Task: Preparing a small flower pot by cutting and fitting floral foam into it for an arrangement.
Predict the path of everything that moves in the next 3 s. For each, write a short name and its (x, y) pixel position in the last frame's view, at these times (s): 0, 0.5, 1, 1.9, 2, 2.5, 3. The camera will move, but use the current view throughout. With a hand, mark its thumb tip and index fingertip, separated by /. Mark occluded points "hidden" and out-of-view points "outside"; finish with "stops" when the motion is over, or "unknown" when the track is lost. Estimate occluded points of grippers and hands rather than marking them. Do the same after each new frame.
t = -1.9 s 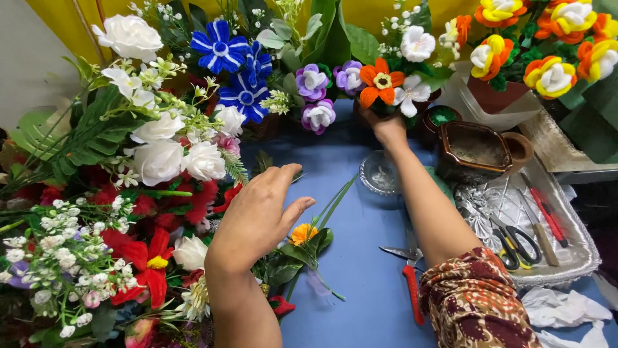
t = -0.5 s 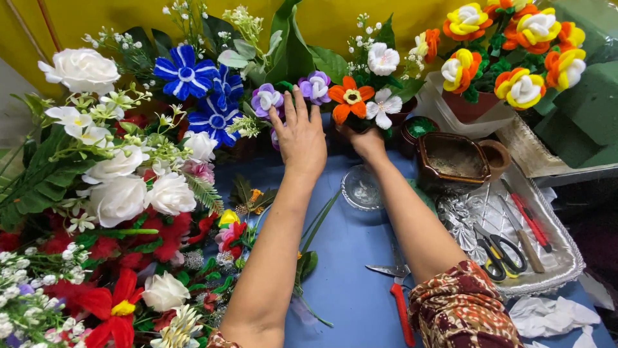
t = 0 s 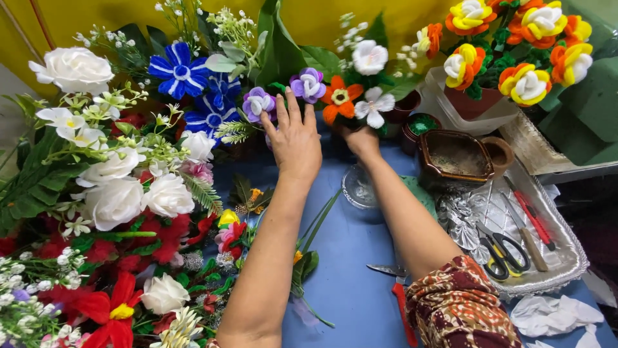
left hand: (317, 138)/(308, 105) (324, 146)/(312, 114) (324, 152)/(314, 122) (306, 173)/(290, 145) (286, 172)/(274, 142) (309, 221)/(305, 202) (345, 266)/(338, 248)
right hand: (333, 116)/(350, 120) (326, 128)/(338, 116) (323, 118)/(345, 110) (345, 169)/(355, 141) (350, 183)/(354, 157) (362, 260)/(358, 234) (390, 241)/(396, 235)

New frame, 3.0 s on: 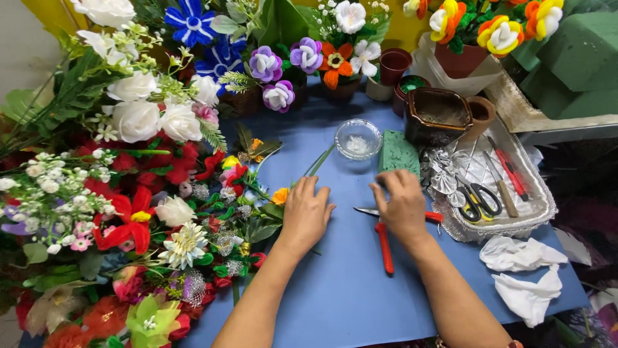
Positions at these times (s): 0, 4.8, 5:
left hand: (332, 207)/(327, 191) outside/(512, 337) (527, 340)/(523, 341)
right hand: (372, 184)/(378, 180) outside (560, 80)/(554, 74)

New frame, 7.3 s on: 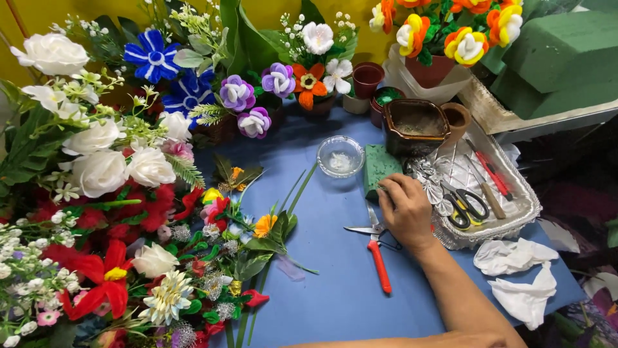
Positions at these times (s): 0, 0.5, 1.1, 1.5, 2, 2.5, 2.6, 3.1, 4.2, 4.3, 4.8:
brown glazed ceramic pot: (415, 125) (415, 125) (415, 125) (415, 125) (415, 125) (415, 125) (415, 125) (422, 119) (329, 206) (325, 211) (317, 217)
small clear glass bowl: (340, 157) (340, 157) (340, 157) (340, 157) (340, 157) (338, 156) (336, 156) (323, 154) stops
orange flower sprig with green leaves: (269, 234) (269, 234) (269, 234) (244, 228) (251, 234) stops
right hand: (379, 187)/(380, 182) (378, 185)/(379, 179) (371, 186)/(373, 180) (374, 185)/(374, 180) (382, 178)/(389, 166) (422, 151)/(439, 122) (418, 151)/(432, 124) (422, 149)/(437, 139) (355, 235)/(359, 217) (346, 239)/(350, 221) (354, 237)/(356, 206)

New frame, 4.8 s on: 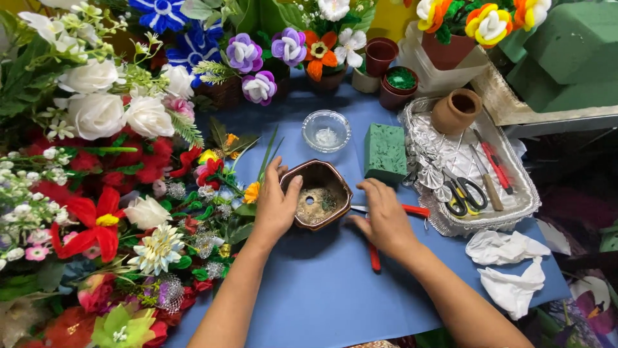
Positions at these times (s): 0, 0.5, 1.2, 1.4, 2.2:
red-handled pruning shears: (373, 218) (400, 219) (409, 216) stops
left hand: (298, 178)/(279, 160) (282, 175)/(279, 170) (269, 185)/(273, 179) (277, 186)/(278, 179) (309, 201)/(286, 178)
right hand: (351, 218)/(356, 188) (384, 212)/(390, 194) (346, 225)/(340, 205) (349, 224)/(346, 208) (355, 225)/(351, 203)

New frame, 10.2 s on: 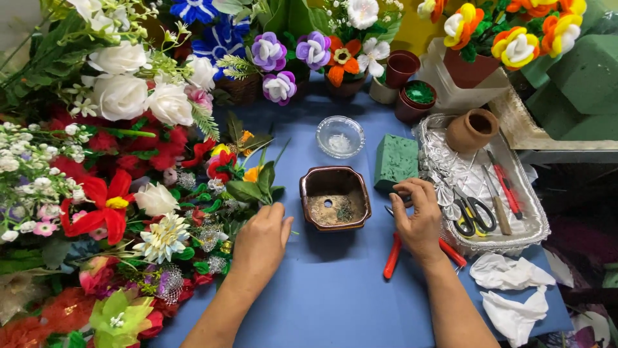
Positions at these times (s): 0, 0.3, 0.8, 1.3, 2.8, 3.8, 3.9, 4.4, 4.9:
orange flower sprig with green leaves: (256, 184) (255, 184) (241, 178) (241, 176) (225, 168) (249, 167) stops
small red pipe-cleaner flower: (221, 165) (221, 165) (221, 165) (223, 141) (214, 127) (227, 128) (229, 136) stops
left hand: (291, 223)/(280, 220) (287, 222)/(277, 217) (251, 198)/(259, 190) (247, 198)/(254, 185) (229, 202)/(224, 174) (253, 201)/(239, 173) (258, 205)/(243, 178) (278, 205)/(268, 171) (323, 236)/(317, 203)
right hand: (394, 192)/(396, 188) (393, 192)/(395, 188) (393, 194)/(394, 189) (392, 194)/(394, 189) (382, 199)/(384, 195) (381, 200)/(382, 196) (380, 200)/(382, 196) (381, 199)/(382, 195) (406, 191)/(409, 181)

